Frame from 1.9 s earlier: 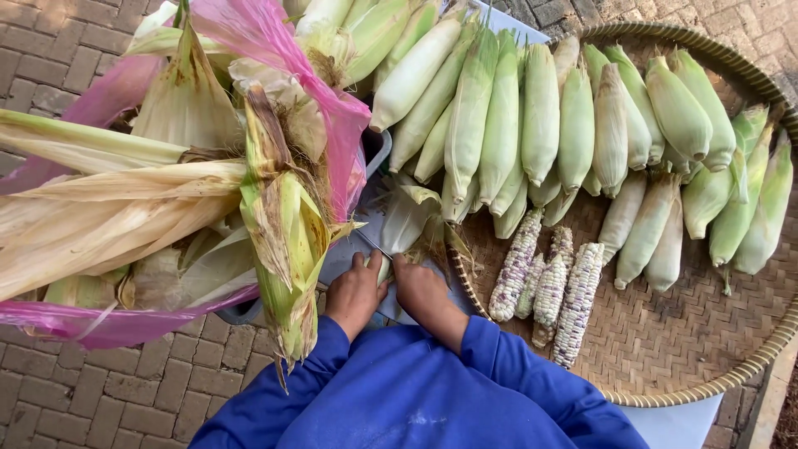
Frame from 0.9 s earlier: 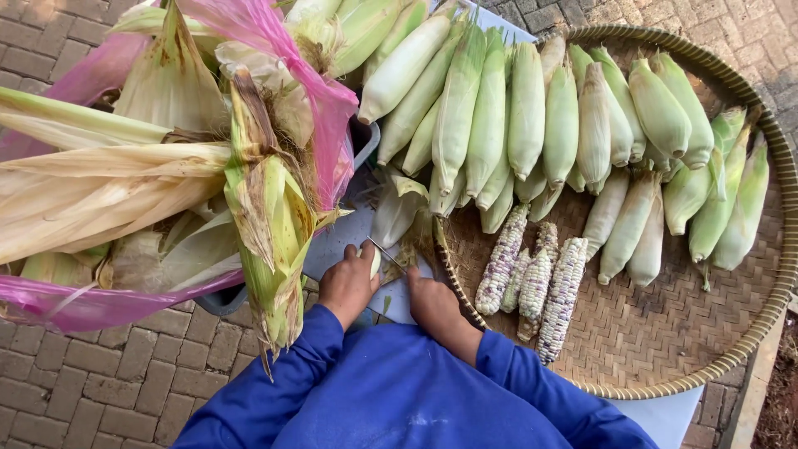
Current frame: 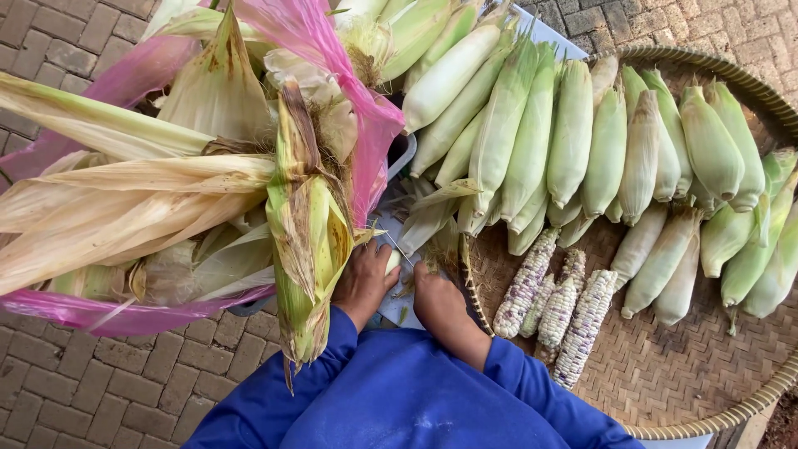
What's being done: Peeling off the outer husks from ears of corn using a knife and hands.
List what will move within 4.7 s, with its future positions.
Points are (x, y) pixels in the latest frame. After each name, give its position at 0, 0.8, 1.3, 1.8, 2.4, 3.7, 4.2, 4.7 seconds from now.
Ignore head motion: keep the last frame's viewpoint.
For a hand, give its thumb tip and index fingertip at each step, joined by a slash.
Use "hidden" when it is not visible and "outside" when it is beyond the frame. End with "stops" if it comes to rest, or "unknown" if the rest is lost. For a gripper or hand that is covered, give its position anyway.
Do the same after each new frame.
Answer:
ear of corn with purple and white kernels: (390, 261) (391, 255) (395, 258) (395, 261) (389, 246) (389, 253) (364, 283) (444, 350)
knife with green handle: (401, 252) (395, 239) (405, 246) (422, 278) (402, 247) (415, 280) (409, 276) (440, 302)
left hand: (398, 269)/(385, 256) (400, 263)/(392, 249) (403, 264)/(393, 251) (403, 262)/(386, 248) (395, 253)/(387, 245) (384, 262)/(381, 253) (373, 295)/(367, 277) (441, 322)/(439, 290)
right hand: (428, 292)/(427, 283) (422, 278)/(420, 271) (432, 290)/(430, 281) (442, 303)/(440, 289) (425, 284)/(424, 276) (439, 300)/(435, 280) (427, 297)/(429, 280) (493, 330)/(479, 280)

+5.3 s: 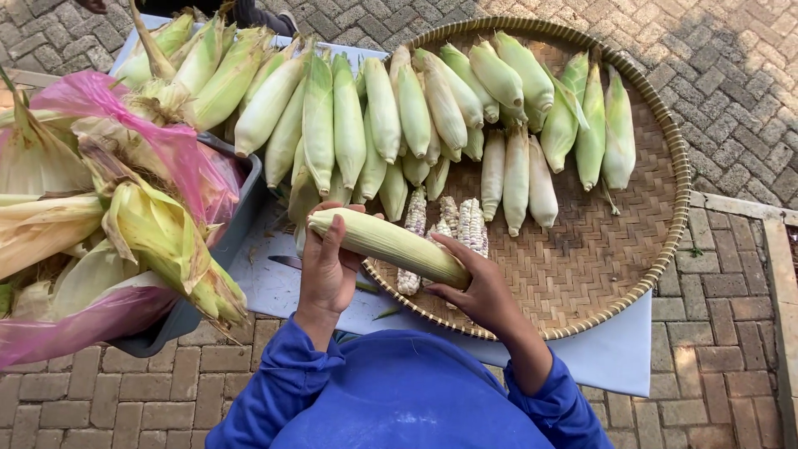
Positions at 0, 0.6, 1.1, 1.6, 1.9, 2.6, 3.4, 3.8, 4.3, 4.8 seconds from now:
ear of corn with purple and white kernels: (389, 246) (426, 297) (303, 305) (265, 307) (271, 301) (276, 288) (279, 291) (272, 333) (240, 397) (285, 285)
left hand: (336, 220)/(337, 205) (420, 323)/(426, 269) (310, 300)/(305, 277) (281, 312)/(260, 277) (283, 309)/(272, 271) (259, 286)/(272, 268) (270, 279)/(284, 273) (287, 299)/(278, 271) (262, 361)/(269, 332) (247, 296)/(283, 259)
right hand: (429, 287)/(435, 233) (472, 288)/(459, 255) (381, 258)/(377, 242) (351, 286)/(345, 271) (344, 278)/(346, 264) (334, 284)/(333, 275) (348, 289)/(335, 275) (350, 288)/(336, 275) (334, 276)/(334, 257) (330, 341)/(316, 279)

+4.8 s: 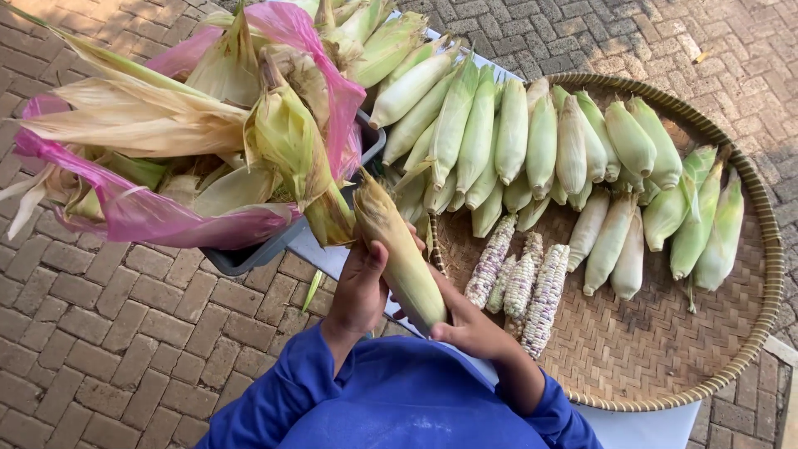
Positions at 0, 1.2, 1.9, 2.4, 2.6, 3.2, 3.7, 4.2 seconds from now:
ear of corn with purple and white kernels: (399, 257) (409, 265) (410, 274) (517, 273) (505, 260) (496, 267) (496, 267) (457, 278)
long pale corn husk leaf: hidden (526, 198) (403, 185) stops
left hand: (373, 255)/(402, 233) (394, 241)/(406, 237) (396, 277)/(394, 257) (525, 292)/(518, 245) (520, 292)/(502, 231) (506, 291)/(484, 227) (487, 304)/(475, 237) (436, 261)/(457, 239)
right hand: (427, 323)/(418, 261) (545, 243)/(538, 230) (429, 307)/(432, 266) (553, 306)/(508, 307) (514, 304)/(494, 298) (508, 300)/(477, 310) (530, 242)/(523, 217) (488, 235)/(481, 234)

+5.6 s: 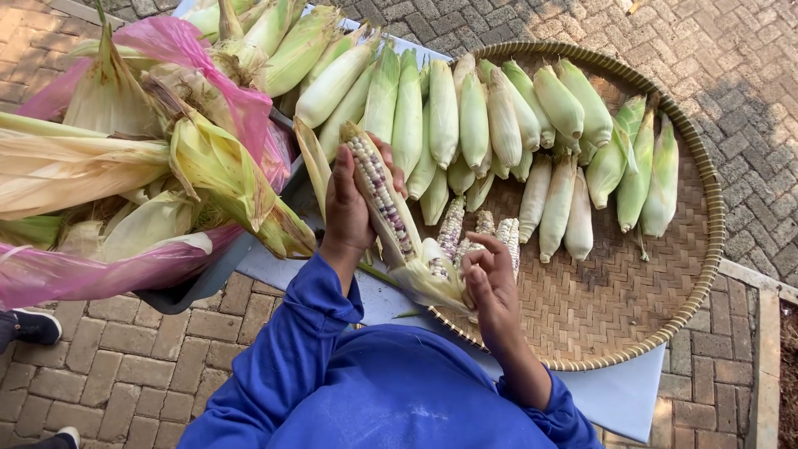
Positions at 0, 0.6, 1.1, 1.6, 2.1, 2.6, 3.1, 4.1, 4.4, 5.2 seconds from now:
ear of corn with purple and white kernels: (384, 206) (445, 207) (460, 194) (471, 207) (477, 207) (493, 215) (460, 211) (424, 208) (432, 197) (463, 216)
left hand: (338, 148)/(377, 148) (435, 224)/(436, 184) (449, 229)/(441, 225) (445, 231)/(443, 237) (452, 218)/(450, 217) (453, 240)/(460, 238) (455, 272)/(470, 253) (444, 267)/(445, 242) (427, 260)/(436, 230) (435, 245)/(468, 237)
right hand: (466, 278)/(467, 246) (448, 270)/(446, 241) (449, 255)/(463, 227) (480, 252)/(450, 245) (481, 262)/(455, 247) (505, 257)/(464, 237) (481, 260)/(489, 225) (460, 272)/(458, 265) (449, 288)/(463, 259) (561, 121)/(540, 99)

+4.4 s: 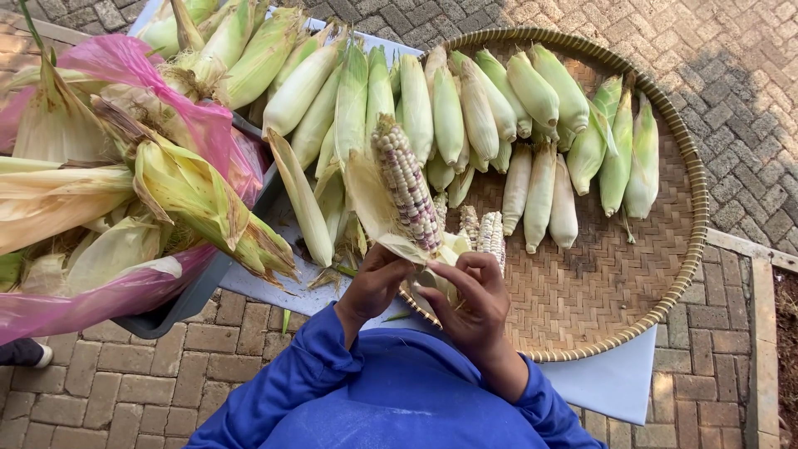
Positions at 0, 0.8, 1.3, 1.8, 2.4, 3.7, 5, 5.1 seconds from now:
ear of corn with purple and white kernels: (408, 197) (441, 214) (432, 202) (463, 215) (457, 216) (418, 230) (388, 207) (385, 206)
left hand: (409, 261)/(416, 228) (414, 246)/(449, 234) (430, 274)/(395, 190) (434, 283)/(437, 212) (425, 273)/(441, 217) (390, 248)/(407, 214) (407, 254)/(391, 205) (406, 250)/(389, 204)
right hand: (429, 290)/(441, 260) (523, 113)/(503, 89) (542, 215)/(538, 182) (508, 173)/(516, 175) (504, 175)/(523, 159) (433, 224)/(463, 180) (412, 263)/(405, 241) (413, 263)/(408, 237)

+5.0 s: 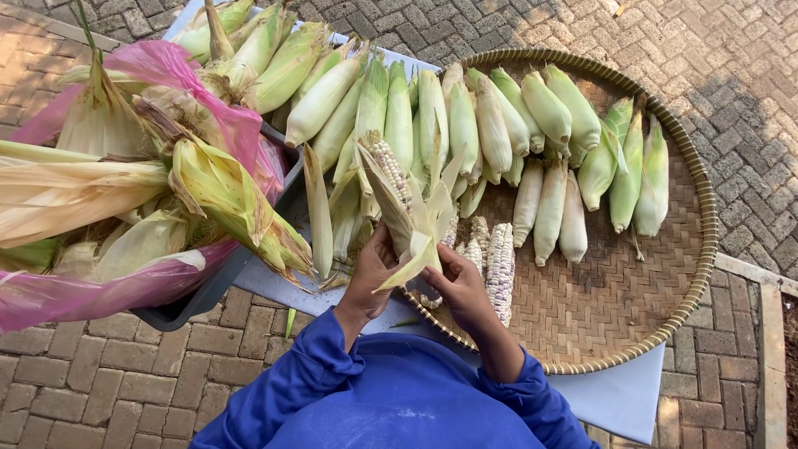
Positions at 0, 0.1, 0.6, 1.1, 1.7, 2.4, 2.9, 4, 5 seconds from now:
ear of corn with purple and white kernels: (401, 212) (399, 212) (399, 208) (404, 214) (376, 225) (417, 254) (418, 254) (411, 251) (419, 246)
left hand: (419, 258)/(404, 211) (418, 255)/(403, 210) (415, 256)/(403, 215) (422, 266)/(399, 206) (358, 238)/(386, 219) (399, 242)/(439, 249) (395, 261)/(417, 246) (396, 243)/(415, 239) (414, 279)/(424, 243)
right hand: (423, 268)/(416, 246) (424, 268)/(419, 243) (421, 267)/(421, 240) (423, 270)/(420, 250) (489, 229)/(486, 206) (476, 203)/(475, 188) (508, 202)/(503, 178) (508, 215)/(492, 193) (453, 191)/(464, 186)

